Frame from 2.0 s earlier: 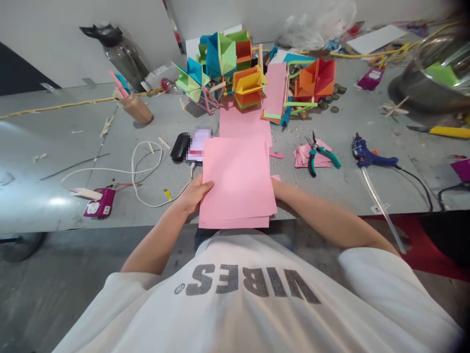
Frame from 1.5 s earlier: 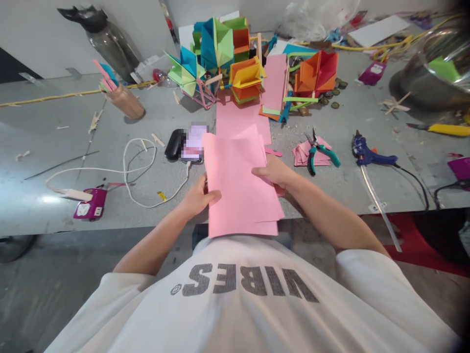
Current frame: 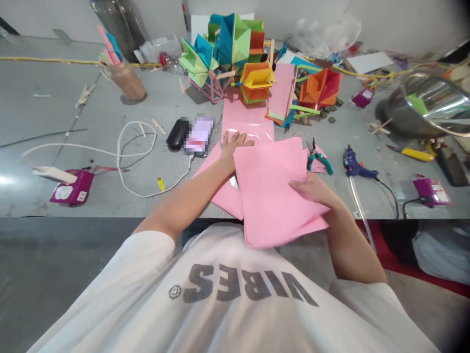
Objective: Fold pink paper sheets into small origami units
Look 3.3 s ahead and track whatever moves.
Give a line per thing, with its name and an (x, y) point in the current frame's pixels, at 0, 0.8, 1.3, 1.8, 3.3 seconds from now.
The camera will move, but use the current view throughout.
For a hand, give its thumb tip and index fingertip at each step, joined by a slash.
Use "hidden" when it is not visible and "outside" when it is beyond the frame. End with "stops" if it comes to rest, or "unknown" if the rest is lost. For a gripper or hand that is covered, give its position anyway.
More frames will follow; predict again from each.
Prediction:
bunch of pink paper sheets: (278, 192) (286, 192) (276, 180) (268, 168) (254, 162)
left hand: (250, 152)/(252, 146) (246, 146)/(249, 127) (244, 145)/(250, 140) (240, 141)/(245, 132) (231, 137)/(231, 123)
right hand: (286, 185)/(285, 177) (297, 180)/(299, 169) (288, 172)/(291, 163) (278, 158)/(284, 152) unknown

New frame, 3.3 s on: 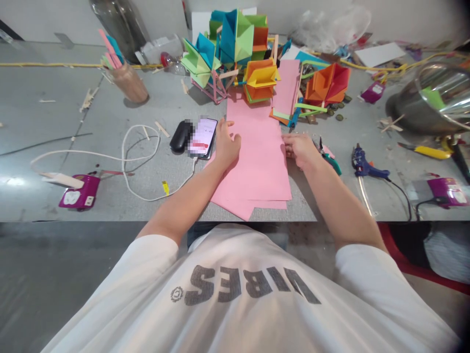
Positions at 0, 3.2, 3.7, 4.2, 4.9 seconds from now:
left hand: (235, 138)/(235, 124) (230, 135)/(225, 121) (229, 135)/(225, 123) (232, 137)/(231, 123) (234, 139)/(234, 124)

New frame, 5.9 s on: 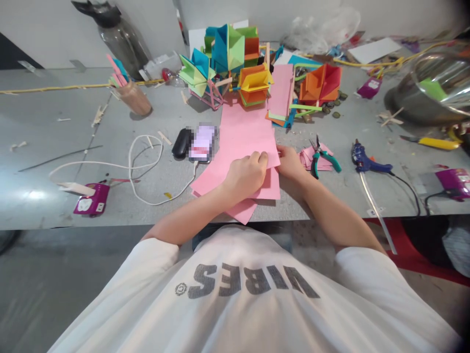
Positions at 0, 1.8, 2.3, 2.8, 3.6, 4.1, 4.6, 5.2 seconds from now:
bunch of pink paper sheets: (250, 149) (247, 152) (247, 137) (246, 131) (244, 124) (246, 126) (246, 123) (245, 121)
pink paper piece with pointed corner: (234, 207) (234, 207) (234, 207) (234, 207) (234, 207) (234, 207) (234, 207) (227, 196)
left hand: (259, 168)/(263, 160) (251, 178)/(247, 169) (233, 164)/(228, 156) (241, 175)/(235, 165) (242, 175)/(246, 165) (256, 165)/(243, 157) (257, 164)/(245, 146) (235, 168)/(235, 171)
right hand: (263, 155)/(260, 148) (266, 172)/(269, 174) unknown

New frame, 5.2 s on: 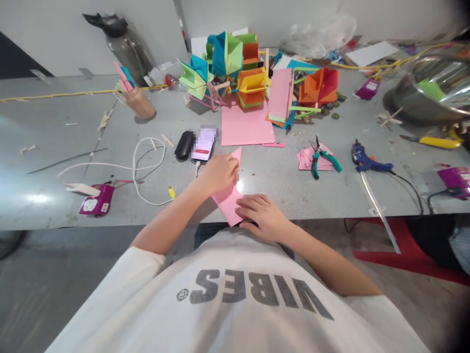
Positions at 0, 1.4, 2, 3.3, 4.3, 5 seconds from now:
pink paper piece with pointed corner: (228, 194) (234, 189) (237, 190) (226, 179) (223, 177) (230, 183)
small pink craft knife: (273, 145) (273, 145) (273, 145) (248, 193) (247, 154) (245, 175)
left hand: (237, 169)/(237, 172) (232, 223)/(228, 209) (230, 224)/(229, 216) (244, 220)/(248, 206) (243, 223)/(249, 206) (227, 185)/(233, 183)
right hand: (241, 220)/(238, 211) (240, 227)/(237, 206) (273, 198)/(271, 196) (254, 195)/(253, 198) (249, 155)/(252, 159) (248, 172)/(247, 175)

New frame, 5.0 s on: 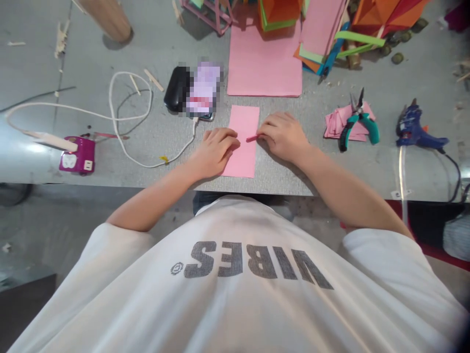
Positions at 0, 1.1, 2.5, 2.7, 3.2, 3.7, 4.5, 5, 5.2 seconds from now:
small pink craft knife: (254, 138) (250, 170) (256, 134) (255, 132) (254, 142) (253, 149) (255, 152) (255, 157) (257, 152)
left hand: (231, 150)/(239, 147) (240, 160)/(244, 146) (244, 174)/(244, 145) stops
right hand: (258, 135)/(256, 139) (253, 169)/(243, 173) (261, 131)/(256, 131) (259, 127)/(255, 133) (257, 138)/(253, 145) (257, 149)/(252, 154) (258, 154)/(257, 159) (259, 163)/(261, 167) (260, 160)/(262, 164)

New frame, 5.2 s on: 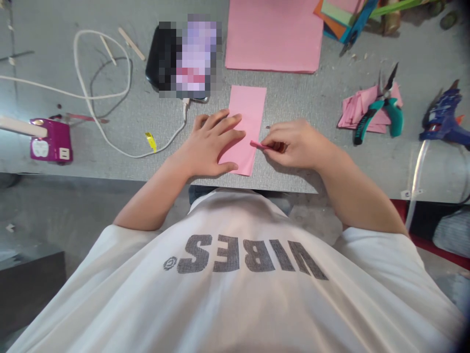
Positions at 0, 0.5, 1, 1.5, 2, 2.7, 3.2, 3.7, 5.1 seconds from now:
pink paper piece with pointed corner: (242, 136) (242, 136) (242, 137) (241, 137) (236, 135) (232, 139) (231, 140) (231, 140) (234, 138)
small pink craft knife: (258, 146) (256, 154) (252, 166) (252, 179) (254, 167) (255, 126) (258, 94) (270, 79) (305, 147)
left hand: (242, 172)/(246, 138) (241, 171)/(247, 137) (240, 171)/(245, 137) (240, 169)/(243, 136) (238, 173)/(245, 159) (235, 180)/(254, 174) (234, 179)/(253, 174) (235, 180)/(253, 172) (236, 182)/(233, 149)
right hand: (261, 153)/(264, 157) (261, 158)/(266, 164) (260, 165)/(258, 174) (259, 172)/(257, 183) (261, 168)/(268, 172) (254, 129)/(266, 137) (250, 95)/(263, 107) (262, 82)/(269, 90) (302, 150)/(301, 144)

